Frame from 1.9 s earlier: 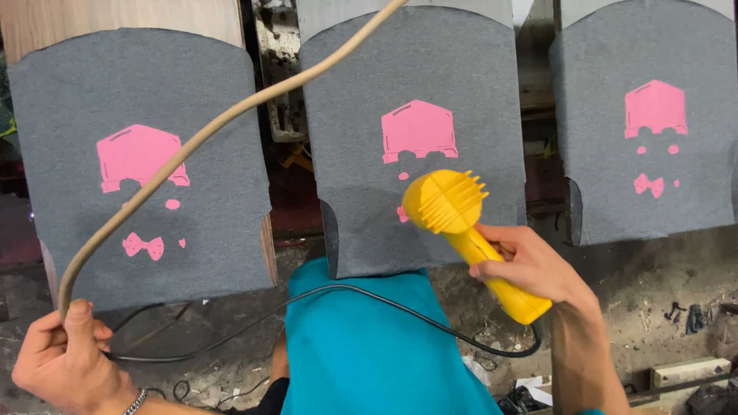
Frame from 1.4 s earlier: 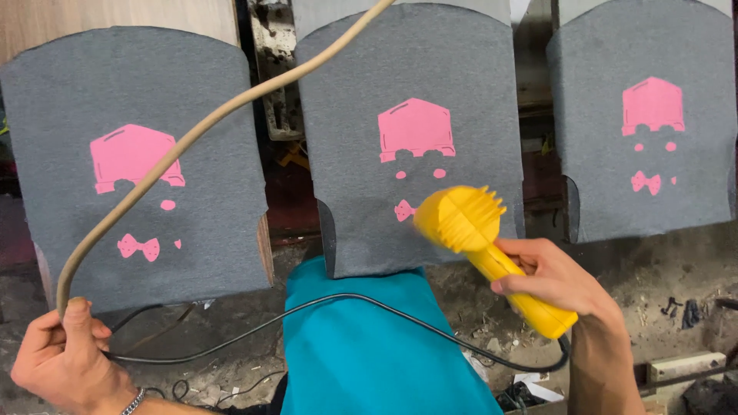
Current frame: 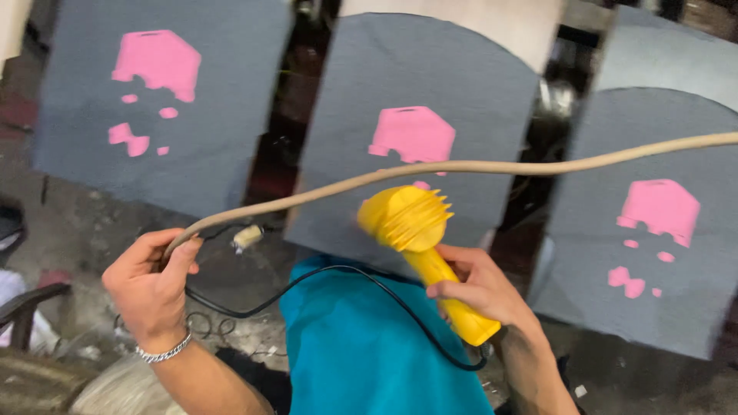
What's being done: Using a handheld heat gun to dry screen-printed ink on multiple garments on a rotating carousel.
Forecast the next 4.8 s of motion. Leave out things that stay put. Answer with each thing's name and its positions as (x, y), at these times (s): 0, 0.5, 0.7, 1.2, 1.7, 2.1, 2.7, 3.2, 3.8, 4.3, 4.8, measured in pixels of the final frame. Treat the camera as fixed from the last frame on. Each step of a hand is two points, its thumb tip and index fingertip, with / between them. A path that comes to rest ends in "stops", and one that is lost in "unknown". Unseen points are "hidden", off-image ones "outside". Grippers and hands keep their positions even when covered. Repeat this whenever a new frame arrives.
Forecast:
yellow heat gun: (422, 244) (395, 230) (383, 225) (406, 252) (443, 210) (427, 202) (401, 141) (386, 137) (404, 114) (423, 115) (429, 158)
beige power cable: (421, 168) (337, 86) (349, 91) (318, 86) (307, 84) (312, 85) (342, 111) (321, 97) (323, 117) (330, 99) (326, 91)
left hand: (197, 237)/(191, 234) (120, 179)/(112, 185) (124, 160)/(120, 165) (116, 146)/(112, 159) (103, 146)/(98, 156) (93, 153)/(88, 161) (64, 173)/(60, 175) (36, 176)/(38, 185) (40, 188)/(37, 193) (47, 176)/(48, 187) (58, 170)/(56, 180)
right hand: (432, 291)/(416, 265) (381, 276)/(379, 249) (371, 272)/(370, 246) (391, 295)/(390, 269) (419, 254)/(422, 247) (408, 246)/(413, 232) (382, 187)/(382, 175) (379, 184)/(378, 174) (391, 155)/(393, 149) (406, 162)/(407, 160) (421, 199)/(419, 188)

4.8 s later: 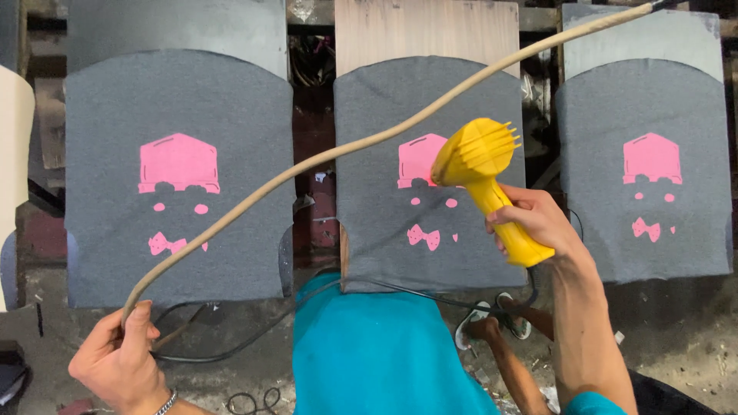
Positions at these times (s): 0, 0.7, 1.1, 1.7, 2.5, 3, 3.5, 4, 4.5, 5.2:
yellow heat gun: (484, 179) (508, 178) (513, 176) (505, 136) (269, 226) (64, 275) (90, 263) (26, 274) (42, 279) (98, 270)
beige power cable: (357, 145) (347, 142) (339, 140) (359, 150) (190, 216) outside outside outside outside outside
left hand: (144, 298)/(142, 309) (150, 289)/(148, 295) (156, 283)/(152, 292) (146, 306)/(142, 315) outside outside outside outside outside outside
right hand: (491, 216)/(481, 206) (510, 223)/(500, 209) (515, 219)/(511, 211) (505, 178)/(496, 167) (285, 269)/(281, 257) (61, 320)/(75, 294) (83, 314)/(96, 295) (4, 332)/(31, 306) (14, 334)/(49, 299) (70, 330)/(92, 309)

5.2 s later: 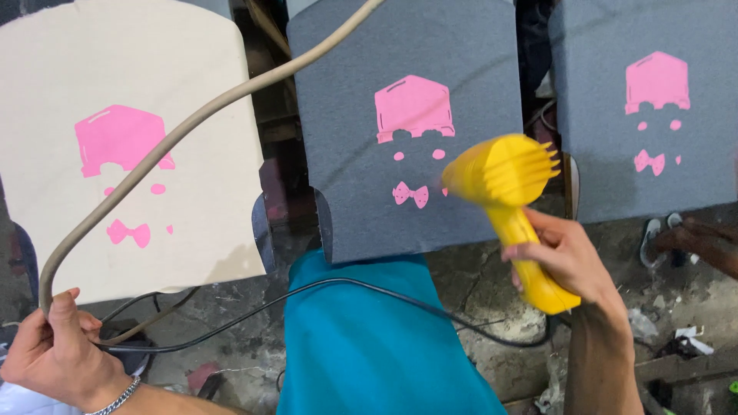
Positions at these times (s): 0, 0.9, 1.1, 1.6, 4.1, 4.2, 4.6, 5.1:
yellow heat gun: (510, 202) (450, 157) (441, 148) (421, 88) (226, 154) (149, 182) outside outside
beige power cable: (190, 122) (224, 138) (256, 139) (260, 140) hidden outside outside outside
left hand: (59, 290)/(75, 297) (51, 323)/(70, 341) (45, 340)/(52, 339) (27, 355)/(48, 358) unknown
right hand: (508, 259)/(499, 241) (454, 211)/(443, 196) (450, 200)/(432, 177) (426, 146)/(416, 131) (233, 220)/(223, 199) (149, 250)/(152, 223) outside outside

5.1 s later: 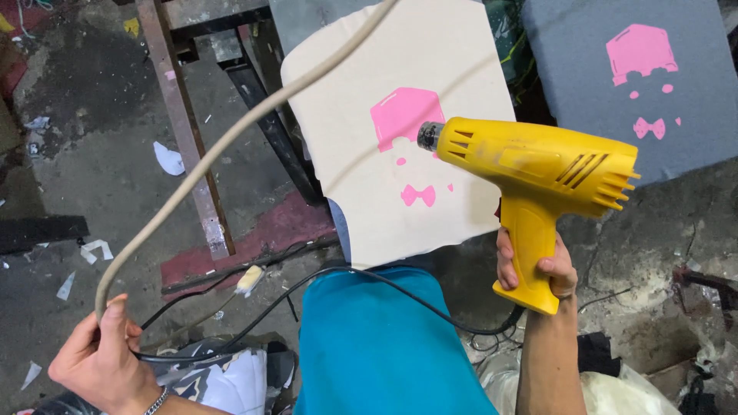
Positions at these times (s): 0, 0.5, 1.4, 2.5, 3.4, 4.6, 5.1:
yellow heat gun: (533, 187) (551, 170) (583, 180) (571, 173) (444, 204) (446, 199) (468, 218)
beige power cable: (236, 129) (230, 116) (215, 95) (215, 101) (230, 151) (221, 136) (223, 133)
left hand: (121, 295)/(126, 309) (104, 277)/(106, 281) (79, 272)/(86, 273) (78, 272)/(88, 282) (112, 299)/(115, 299) (106, 285)/(114, 293) (109, 285)/(118, 286)
right hand: (539, 265)/(503, 222) (552, 240)/(518, 195) (573, 262)/(543, 229) (553, 257)/(528, 213) (447, 256)/(436, 231) (451, 253)/(441, 230) (469, 263)/(456, 238)

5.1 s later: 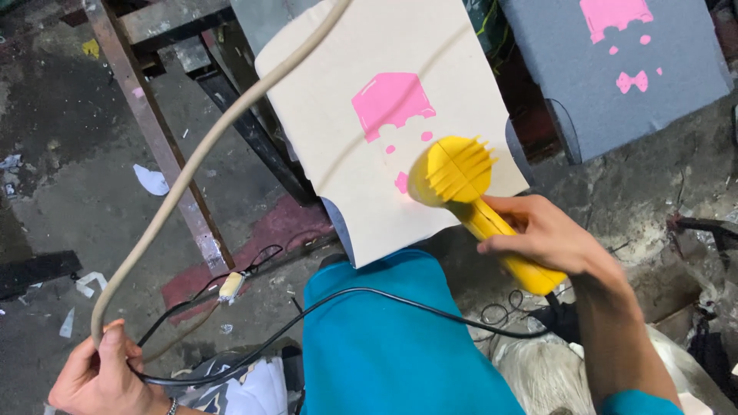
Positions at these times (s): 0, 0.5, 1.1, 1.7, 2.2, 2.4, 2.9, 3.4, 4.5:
yellow heat gun: (470, 198) (494, 190) (510, 175) (501, 138) (484, 105) (480, 114) (502, 116) (461, 121) (523, 167)
beige power cable: (205, 144) (199, 139) (194, 124) (191, 120) (204, 136) (216, 141) (239, 151) (255, 168) (234, 165)
left hand: (113, 317)/(122, 318) (113, 307)/(122, 308) (97, 299)/(106, 302) (93, 295)/(103, 299) (105, 312)/(118, 317) (114, 325)/(127, 328) (154, 335)/(166, 339) (167, 354)/(178, 361) (168, 343)/(181, 350)
right hand: (478, 243)/(461, 220) (496, 244)/(480, 220) (506, 225)/(491, 196) (497, 191)/(484, 158) (486, 161)/(475, 147) (491, 166)/(477, 151) (510, 164)/(487, 146) (481, 170)/(473, 161) (546, 210)/(528, 201)

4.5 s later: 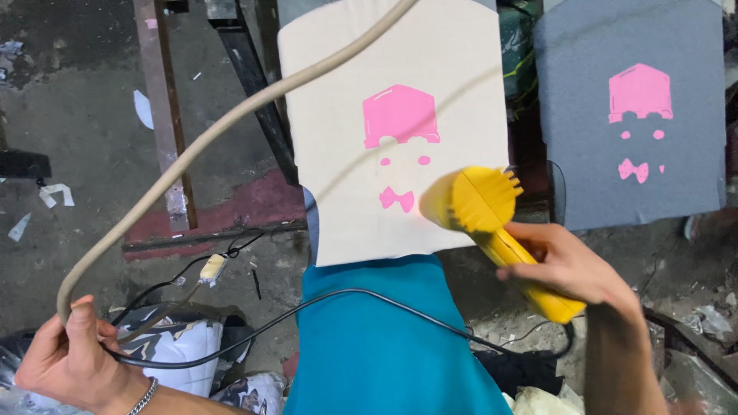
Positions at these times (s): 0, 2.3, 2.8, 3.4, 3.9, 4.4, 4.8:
yellow heat gun: (490, 225) (430, 117) (385, 107) (378, 110) (385, 68) (379, 61) (375, 69)
beige power cable: (213, 131) (253, 117) (222, 113) (202, 101) (217, 103) (222, 100) (231, 100)
left hand: (82, 292)/(96, 302) (51, 307)/(60, 308) (4, 284)/(19, 293) outside/(2, 274) outside (2, 246)/outside (6, 245)/outside
right hand: (498, 275)/(485, 259) (436, 171)/(414, 136) (391, 162)/(387, 145) (381, 160)/(379, 150) (382, 131)/(383, 118) (387, 125)/(389, 122) (382, 123)/(374, 101)

